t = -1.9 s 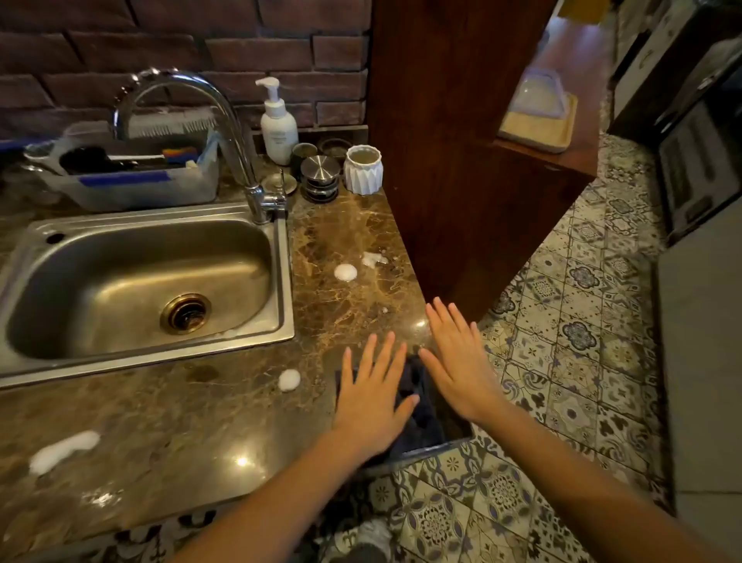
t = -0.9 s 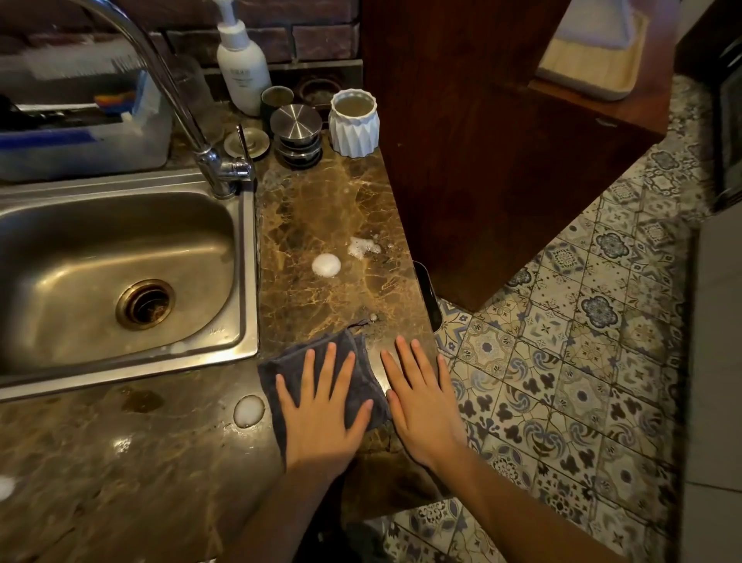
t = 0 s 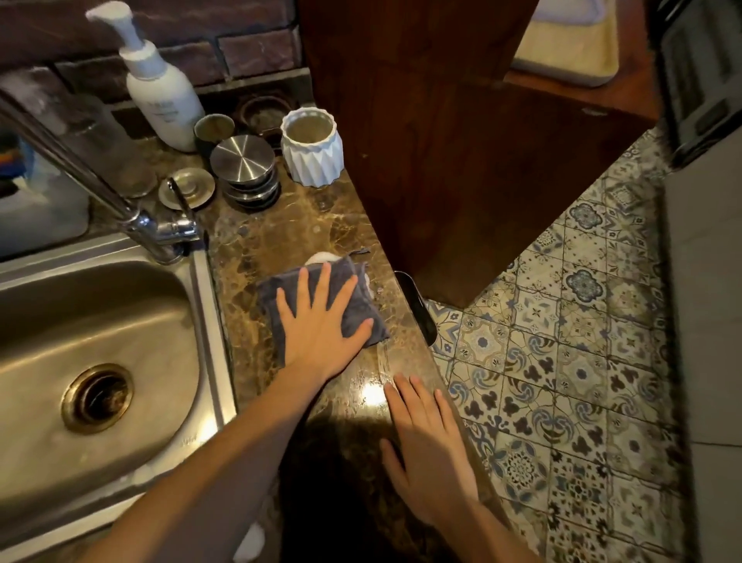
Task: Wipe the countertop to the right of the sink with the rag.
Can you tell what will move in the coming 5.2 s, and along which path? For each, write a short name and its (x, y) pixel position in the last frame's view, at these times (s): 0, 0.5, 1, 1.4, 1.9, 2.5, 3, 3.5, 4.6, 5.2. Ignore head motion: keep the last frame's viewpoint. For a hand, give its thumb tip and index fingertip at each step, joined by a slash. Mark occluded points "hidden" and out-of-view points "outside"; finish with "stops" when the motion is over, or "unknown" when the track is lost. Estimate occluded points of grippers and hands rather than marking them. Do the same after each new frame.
dark blue-gray rag: (321, 311) (303, 414) (285, 293) (352, 304) (311, 432) (309, 276) (310, 371) (302, 431) (359, 433) (315, 347)
left hand: (367, 319)/(350, 281) (339, 411)/(325, 377) (306, 283)/(290, 252) (375, 321)/(391, 297) (347, 438)/(339, 397) (343, 281)/(334, 247) (348, 379)/(338, 340) (341, 430)/(329, 387) (396, 446)/(389, 401) (351, 353)/(341, 316)
right hand: (384, 442)/(390, 387) (384, 433)/(390, 384) (384, 437)/(390, 384) (382, 436)/(389, 384) (389, 431)/(393, 386) (393, 426)/(399, 379) (386, 434)/(400, 377) (392, 494)/(418, 421) (412, 493)/(412, 454) (389, 494)/(400, 426)

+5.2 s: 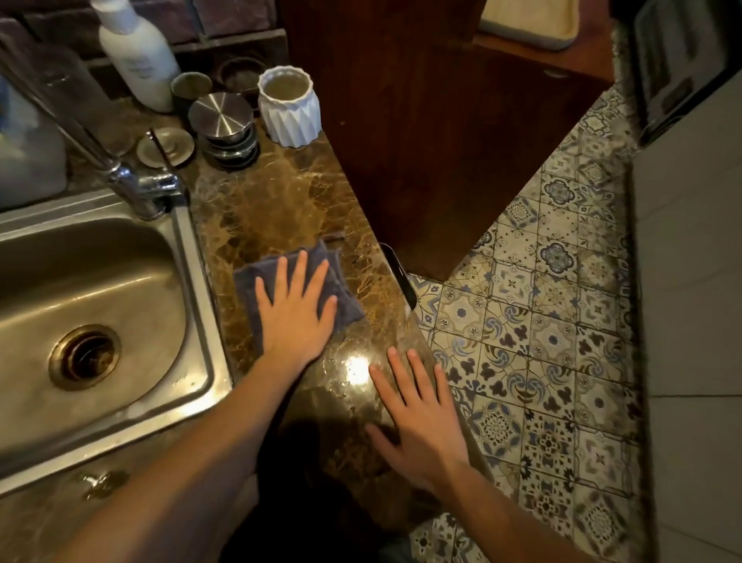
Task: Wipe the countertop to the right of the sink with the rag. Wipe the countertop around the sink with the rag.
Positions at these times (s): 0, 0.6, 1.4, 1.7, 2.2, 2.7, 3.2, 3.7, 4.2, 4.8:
dark blue-gray rag: (297, 295) (290, 259) (292, 312) (279, 225) (302, 268) (362, 417) (374, 423) (354, 296) (368, 318) (391, 438)
left hand: (330, 298)/(321, 267) (327, 262)/(316, 230) (329, 312)/(315, 279) (315, 223)/(303, 194) (340, 269)/(327, 234) (411, 425)/(392, 378) (226, 492)/(162, 449) (256, 488)/(181, 443) stops
right hand: (367, 417)/(376, 361) (369, 417)/(376, 360) (372, 416)/(377, 361) (372, 419)/(377, 363) (379, 403)/(386, 353) (418, 394)/(414, 349) (332, 442)/(337, 386) (313, 305)/(318, 263) (326, 331)/(331, 284) (338, 453)/(347, 399)

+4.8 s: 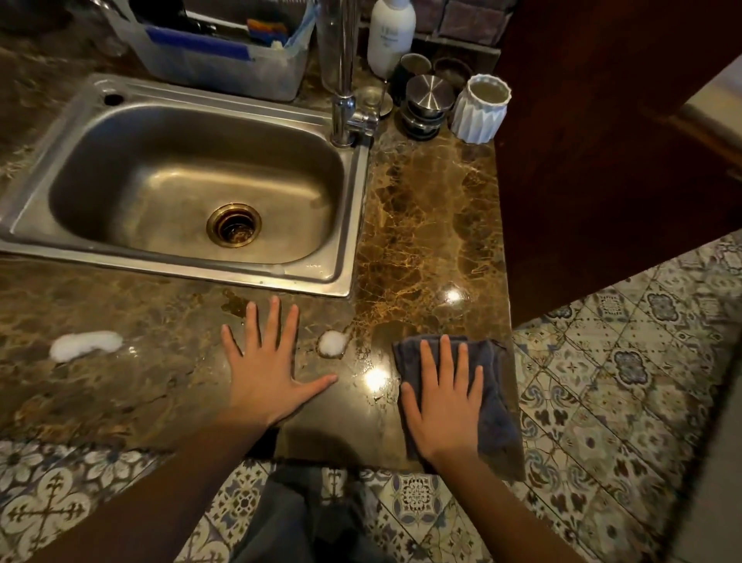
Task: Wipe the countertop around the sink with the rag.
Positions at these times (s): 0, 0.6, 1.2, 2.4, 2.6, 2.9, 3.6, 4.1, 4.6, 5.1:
dark blue-gray rag: (452, 395) (452, 248) (471, 450) (419, 336) (404, 422) (363, 432) (344, 338) (357, 426) (365, 292) (333, 399)
left hand: (336, 369)/(292, 308) (336, 370)/(292, 308) (336, 372)/(292, 303) (336, 370)/(291, 300) (328, 376)/(293, 303) (259, 369)/(256, 319) (260, 369)/(255, 317) (257, 369)/(255, 320) (258, 368)/(256, 320) (236, 355)/(239, 314)
right hand: (405, 382)/(425, 348) (413, 241)/(428, 213) (429, 460)/(437, 413) (378, 329)/(391, 293) (359, 409)/(387, 370) (317, 424)/(345, 386) (296, 327)/(319, 289) (314, 399)/(351, 365) (331, 268)/(362, 242) (289, 416)/(298, 365)

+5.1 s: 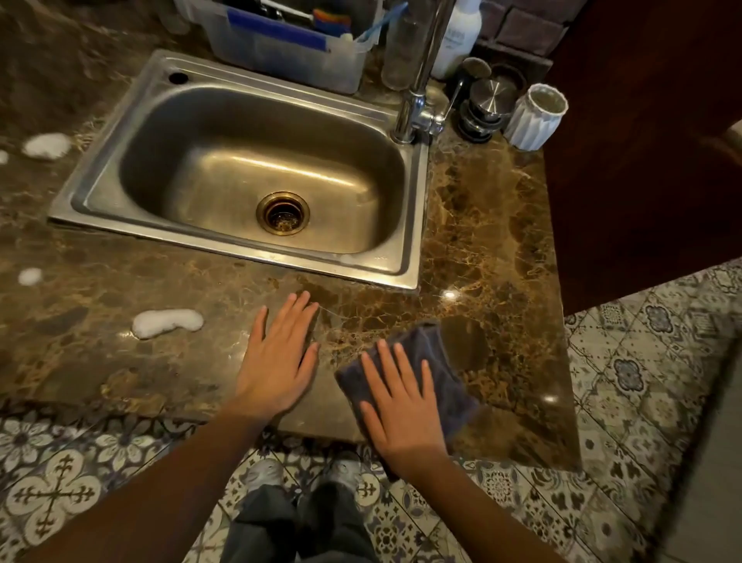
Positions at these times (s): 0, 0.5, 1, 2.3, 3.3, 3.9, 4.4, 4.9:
dark blue-gray rag: (406, 388) (459, 305) (414, 332) (401, 345) (434, 204) (420, 289) (436, 182) (425, 247)
left hand: (315, 340)/(312, 301) (314, 343)/(319, 306) (315, 341)/(319, 304) (305, 330)/(317, 299) (341, 279)/(337, 254) (341, 280)/(336, 254) (342, 284)/(338, 256) (341, 285)/(337, 260)
right hand: (363, 402)/(370, 353) (428, 281)/(461, 266) (377, 319)/(408, 287) (370, 320)/(408, 302) (410, 183)/(441, 164) (405, 260)/(443, 245) (413, 164)/(444, 148) (398, 232)/(429, 206)

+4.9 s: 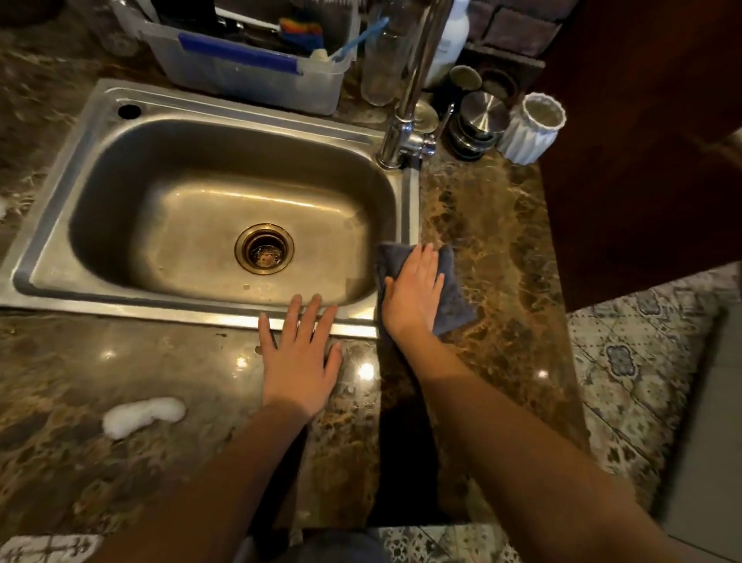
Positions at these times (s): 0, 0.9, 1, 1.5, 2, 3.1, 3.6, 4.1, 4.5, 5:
dark blue-gray rag: (423, 289) (406, 315) (422, 308) (429, 235) (422, 310) (427, 342) (373, 467) (355, 426) (353, 376) (284, 481)
left hand: (336, 345)/(329, 312) (312, 358)/(302, 315) (312, 358)/(302, 314) (313, 358)/(303, 313) (314, 359)/(302, 315) (308, 356)/(298, 314) (307, 372)/(305, 325) (281, 442)/(287, 392) (279, 438)/(278, 383) (136, 458)/(130, 377)
right hand: (393, 274)/(425, 244) (350, 300)/(412, 260) (371, 295)/(428, 253) (395, 214)/(438, 195) (397, 295)/(426, 263) (393, 337)/(405, 298) (332, 463)/(353, 417) (304, 410)/(336, 371) (307, 366)/(339, 329) (229, 463)/(280, 417)

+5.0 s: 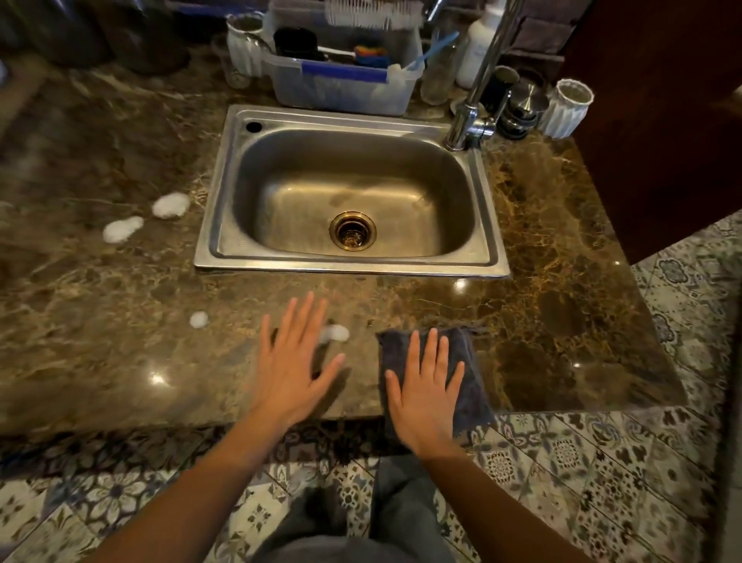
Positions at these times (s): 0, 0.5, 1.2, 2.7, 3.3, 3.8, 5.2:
dark blue-gray rag: (434, 380) (407, 300) (414, 356) (453, 286) (356, 276) (456, 290) (327, 364)
left hand: (343, 350)/(322, 299) (300, 373)/(261, 320) (309, 348)/(289, 297) (316, 366)/(292, 301) (317, 365)/(292, 302) (317, 362)/(291, 300) (204, 372)/(165, 297)
right hand: (390, 367)/(416, 337) (375, 289)/(396, 260) (376, 348)/(400, 316) (433, 261)/(465, 249) (321, 276)/(321, 259) (427, 293)/(427, 264) (297, 355)/(326, 317)

